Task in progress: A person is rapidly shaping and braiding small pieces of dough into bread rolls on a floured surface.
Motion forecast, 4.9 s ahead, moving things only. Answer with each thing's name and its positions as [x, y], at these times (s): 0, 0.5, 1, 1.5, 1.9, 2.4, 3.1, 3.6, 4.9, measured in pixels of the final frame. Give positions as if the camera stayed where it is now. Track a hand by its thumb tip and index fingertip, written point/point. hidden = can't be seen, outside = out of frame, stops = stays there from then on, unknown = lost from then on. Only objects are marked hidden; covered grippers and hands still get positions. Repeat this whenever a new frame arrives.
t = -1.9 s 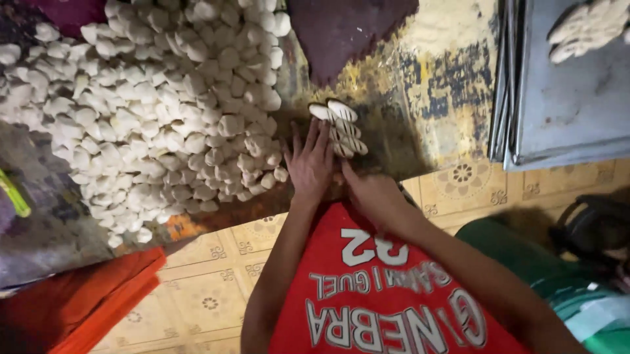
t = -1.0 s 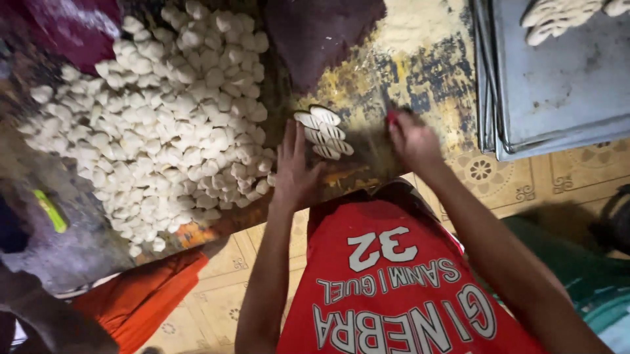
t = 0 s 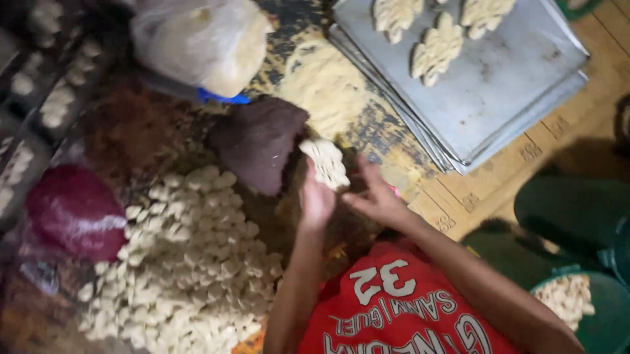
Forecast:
red utility knife: [392, 190] [392, 190] [392, 190] [392, 190] [392, 190] [374, 135] [338, 150] stops
scored dough cluster: [326, 163] [336, 102] [405, 122] [436, 102] [450, 81] stops
left hand: [311, 152]/[325, 149] [344, 118]/[349, 91] [396, 106]/[393, 88] [395, 128]/[388, 109] [368, 161]/[366, 156] [243, 154]/[233, 148] [339, 214]/[335, 206] [326, 211]/[320, 204] [334, 205]/[325, 195]
right hand: [343, 199]/[358, 153] [390, 194]/[394, 173] [414, 147]/[422, 121] [423, 150]/[423, 132] [397, 190]/[372, 166] [404, 147]/[406, 126] [322, 174]/[320, 166] [340, 197]/[337, 191] [336, 202]/[332, 197]

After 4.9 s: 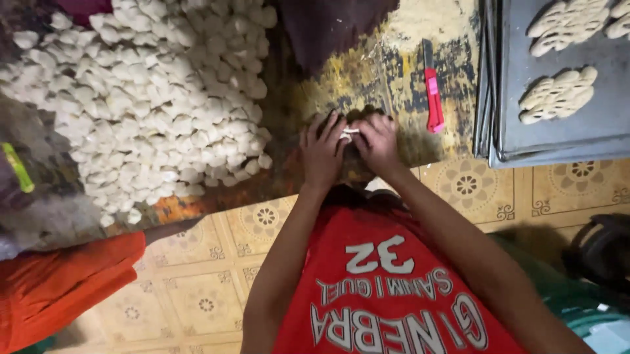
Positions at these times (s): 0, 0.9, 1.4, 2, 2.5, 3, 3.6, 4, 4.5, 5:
small dough piece: [348, 133] [347, 136] [351, 125] [354, 100] [325, 104] stops
left hand: [350, 139]/[347, 122] [348, 140]/[346, 123] [351, 142]/[349, 133] [306, 25]/[306, 7] [352, 155]/[348, 146] [348, 144]/[349, 142] [341, 143]/[343, 128] [344, 143]/[341, 130] [348, 154]/[344, 142] [347, 155]/[346, 140]
right hand: [353, 137]/[353, 129] [353, 136]/[350, 124] [356, 139]/[354, 127] [357, 117]/[358, 105] [365, 88]/[369, 80] [360, 150]/[357, 137] [349, 137]/[348, 131] [349, 143]/[350, 136] [350, 152]/[350, 145] [355, 154]/[349, 140]

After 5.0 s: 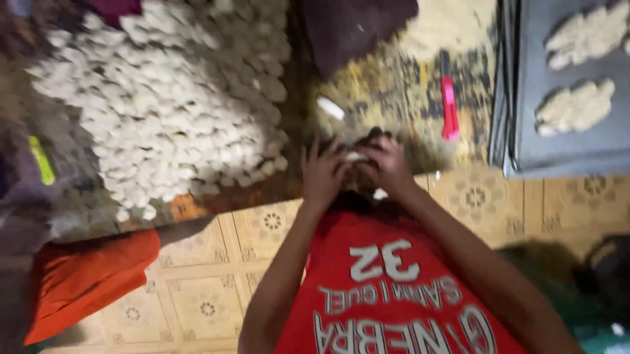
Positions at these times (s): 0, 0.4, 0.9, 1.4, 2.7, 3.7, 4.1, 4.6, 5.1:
small dough piece: [354, 155] [363, 131] [358, 118] stops
small dough piece: hidden hidden [340, 166] [357, 164] [353, 160] [361, 159] [353, 140] [347, 137] [347, 137]
left hand: [351, 166]/[351, 152] [302, 172]/[296, 161] [346, 182]/[336, 159] [362, 171]/[359, 163] [352, 157]/[349, 144] [362, 166]/[362, 156] [301, 166]/[294, 153] [343, 172]/[345, 163] [359, 173]/[356, 169]
right hand: [359, 166]/[354, 151] [367, 141]/[370, 142] [377, 86]/[378, 74] [373, 128]/[375, 132] [353, 157]/[355, 149] [365, 163]/[363, 152] [359, 151]/[360, 146] [386, 76]/[391, 61] [379, 136]/[380, 132]

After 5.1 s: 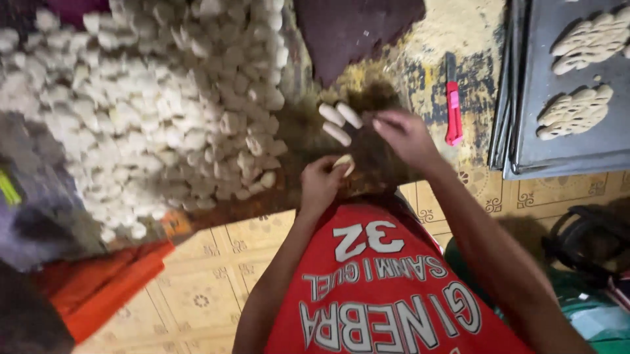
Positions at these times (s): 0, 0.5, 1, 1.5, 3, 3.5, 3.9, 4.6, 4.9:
small dough piece: [344, 164] [335, 173] [332, 164] [337, 173] [366, 143] [346, 137] stops
small dough piece: hidden hidden hidden hidden hidden hidden [333, 163] [338, 147] [333, 141]
left hand: [349, 169]/[345, 163] [343, 164]/[333, 154] [331, 164]/[324, 140] [330, 162]/[328, 147] [329, 143]/[328, 134] [287, 85]/[285, 74] [342, 171]/[336, 156] [343, 157]/[334, 144] [334, 157]/[330, 138]
right hand: [371, 129]/[372, 123] [342, 183]/[343, 167] [333, 156]/[332, 149] [340, 159]/[346, 156] [362, 145]/[375, 134] [404, 70]/[409, 57] [383, 88]/[387, 84] [347, 171]/[341, 160] [341, 151]/[337, 144]

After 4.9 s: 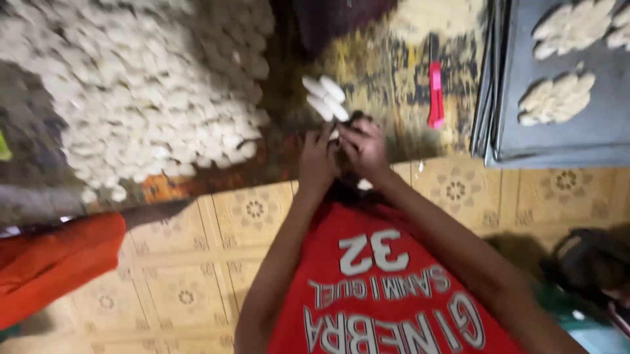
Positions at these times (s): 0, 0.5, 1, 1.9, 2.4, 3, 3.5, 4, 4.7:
small dough piece: [335, 134] [338, 136] [340, 141] [345, 144] [344, 136] stops
left hand: [335, 147]/[331, 127] [337, 142]/[330, 128] [342, 151]/[336, 142] [303, 140]/[297, 143] [339, 166]/[331, 149] [343, 163]/[342, 157] [337, 162]/[332, 154] stops
right hand: [342, 141]/[338, 134] [340, 142]/[338, 131] [346, 152]/[342, 140] [349, 153]/[351, 146] [416, 81]/[420, 87] [380, 110]/[387, 112] [346, 175]/[339, 166] [334, 159]/[335, 153] [339, 163]/[340, 150]

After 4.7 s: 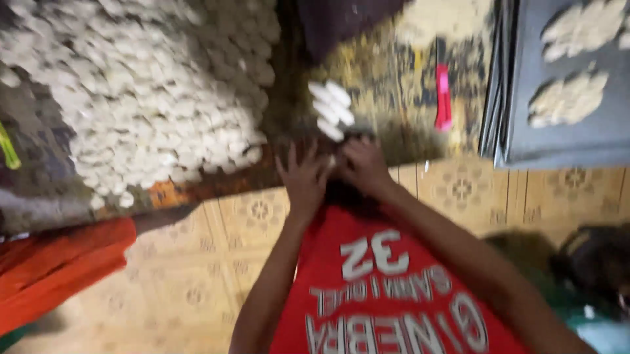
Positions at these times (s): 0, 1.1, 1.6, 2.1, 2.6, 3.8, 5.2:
red utility knife: [442, 86] [442, 86] [455, 99] [385, 150] hidden [355, 132] hidden
small dough piece: [332, 160] [363, 132] [365, 146] stops
left hand: [334, 167]/[329, 156] [353, 157]/[356, 144] [371, 143]/[360, 112] [361, 136]/[355, 109] [358, 136]/[359, 113] [349, 126]/[347, 107] [341, 130]/[341, 114]
right hand: [338, 169]/[338, 155] [361, 143]/[368, 136] [450, 110]/[459, 111] [381, 167]/[387, 151] [363, 163]/[364, 132] [356, 164]/[356, 134] [355, 174]/[349, 144]

